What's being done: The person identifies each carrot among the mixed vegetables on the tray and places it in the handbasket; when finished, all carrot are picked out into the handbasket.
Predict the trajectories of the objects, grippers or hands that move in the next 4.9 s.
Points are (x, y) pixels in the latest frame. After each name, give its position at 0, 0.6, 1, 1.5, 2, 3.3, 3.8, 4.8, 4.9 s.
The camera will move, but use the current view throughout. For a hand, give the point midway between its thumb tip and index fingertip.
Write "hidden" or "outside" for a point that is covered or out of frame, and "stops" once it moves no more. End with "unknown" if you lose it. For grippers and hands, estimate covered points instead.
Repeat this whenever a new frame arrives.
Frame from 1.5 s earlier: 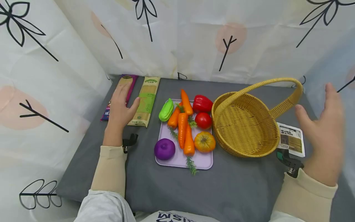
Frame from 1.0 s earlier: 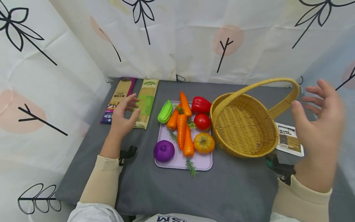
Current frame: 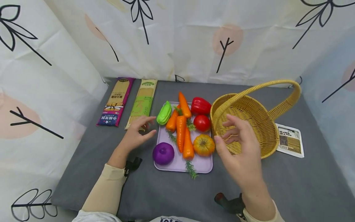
orange toy carrot: (181, 131) (181, 131) (181, 126) (179, 126) (178, 127) (219, 139) (254, 146) (252, 129) (248, 127)
left hand: (154, 126) (156, 130) (160, 135) stops
right hand: (221, 127) (179, 134) (178, 137) (180, 133) (180, 133) (225, 142) (262, 150) (257, 134) (253, 131)

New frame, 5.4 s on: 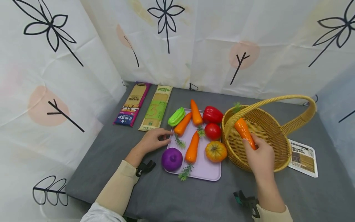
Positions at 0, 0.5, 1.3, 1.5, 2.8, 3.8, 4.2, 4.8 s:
orange toy carrot: (245, 133) (237, 139) stops
orange toy carrot: (192, 149) (192, 149) (192, 149) (192, 149) (192, 149) (192, 147) (192, 146) (193, 141)
right hand: (249, 136) (238, 142) (237, 146) (241, 144) (212, 145) (190, 153) (190, 152) (192, 149)

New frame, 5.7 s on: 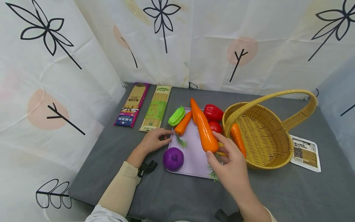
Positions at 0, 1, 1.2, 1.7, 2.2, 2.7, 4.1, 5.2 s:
orange toy carrot: (206, 133) (252, 130) (263, 132) (277, 137) (266, 133) (257, 132) (245, 136) (246, 137)
right hand: (209, 144) (263, 142) (275, 145) (288, 150) (274, 143) (264, 139) (250, 139) (262, 125)

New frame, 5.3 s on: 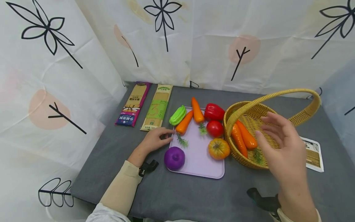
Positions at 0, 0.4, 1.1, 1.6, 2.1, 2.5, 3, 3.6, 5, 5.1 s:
orange toy carrot: (197, 111) (197, 111) (197, 111) (197, 111) (197, 110) (196, 111) (195, 113) (194, 112) (221, 107) (228, 108)
right hand: (261, 124) (238, 125) (193, 122) (187, 120) (194, 119) (195, 120) (196, 124) (197, 114) (234, 123) (242, 123)

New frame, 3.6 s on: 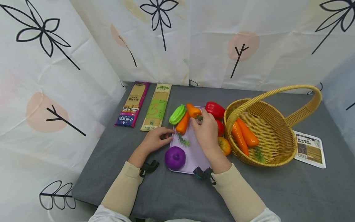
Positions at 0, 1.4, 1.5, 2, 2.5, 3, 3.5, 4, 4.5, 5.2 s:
orange toy carrot: (193, 111) (222, 107) (229, 108) (267, 119) (300, 139) (290, 131) (274, 123) (258, 125) (253, 127) (251, 128)
right hand: (196, 113) (234, 121) (242, 122) (280, 137) (311, 154) (300, 144) (283, 130) (268, 128) (262, 135) (265, 130)

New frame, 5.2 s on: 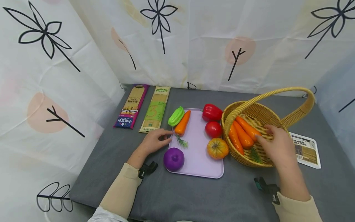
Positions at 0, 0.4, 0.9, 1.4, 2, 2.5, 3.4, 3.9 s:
right hand: (261, 131) (269, 125) (263, 123) (234, 120) (194, 121) (180, 124) (182, 125) (184, 123)

